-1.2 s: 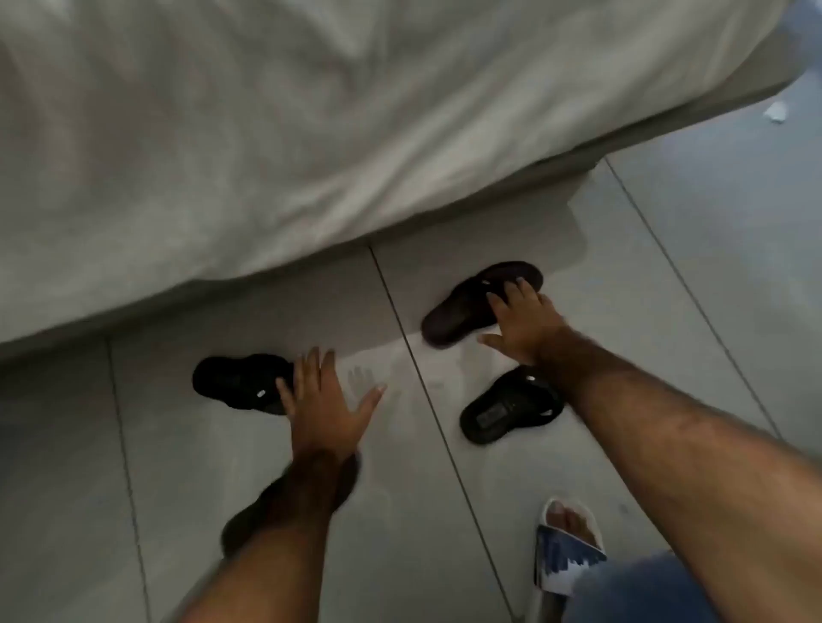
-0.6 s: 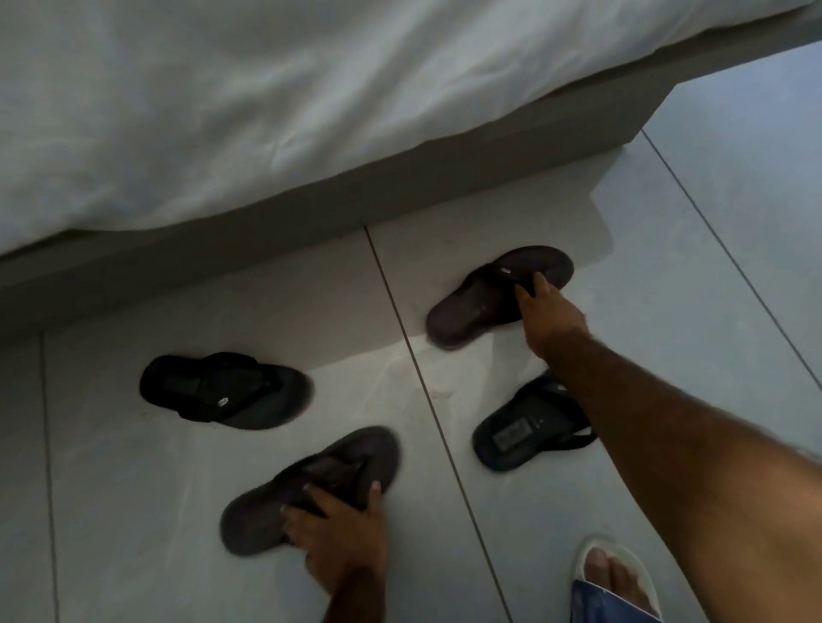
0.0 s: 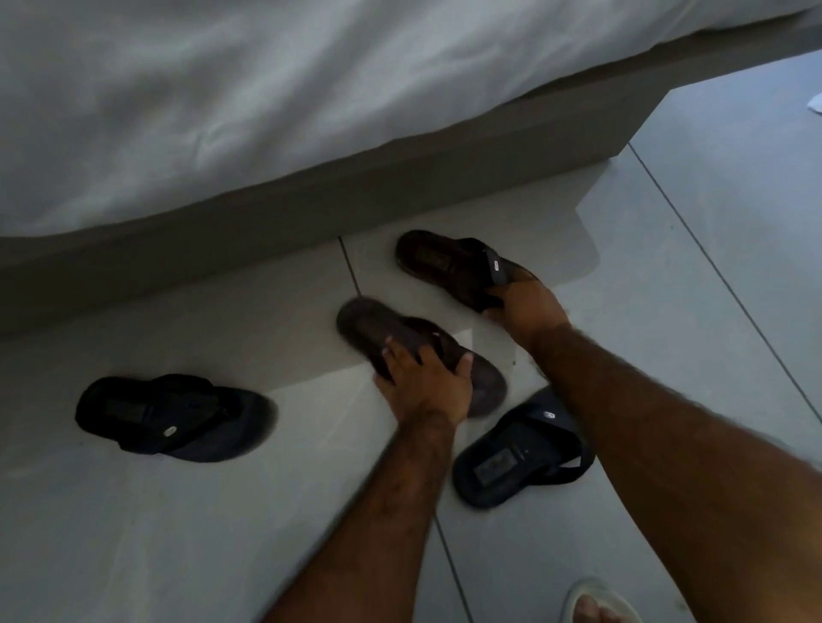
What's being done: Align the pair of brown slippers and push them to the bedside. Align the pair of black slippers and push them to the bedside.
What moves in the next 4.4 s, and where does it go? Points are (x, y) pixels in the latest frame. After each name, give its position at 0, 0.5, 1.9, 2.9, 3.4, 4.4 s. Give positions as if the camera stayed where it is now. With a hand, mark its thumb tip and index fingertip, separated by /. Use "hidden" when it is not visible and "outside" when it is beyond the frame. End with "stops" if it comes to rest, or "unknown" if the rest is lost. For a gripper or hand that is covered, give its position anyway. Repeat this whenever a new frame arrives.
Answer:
brown slipper: (467, 274) (510, 264) (521, 286) stops
brown slipper: (421, 355) (461, 286) (464, 304) stops
black slipper: (176, 417) (176, 417) (176, 417) (247, 393) (236, 349) (249, 383)
black slipper: (529, 447) (529, 447) (534, 443) (322, 368) (310, 328) (324, 363)
left hand: (466, 354)/(417, 342) (480, 319)/(456, 260) (291, 361)/(231, 335) (269, 437)/(261, 385) (258, 385)/(247, 339) (280, 401)/(259, 360)
right hand: (482, 313)/(485, 290) (505, 302)/(504, 281) (544, 462)/(552, 405) (313, 371)/(341, 355) (299, 330)/(328, 314) (318, 352)/(368, 305)

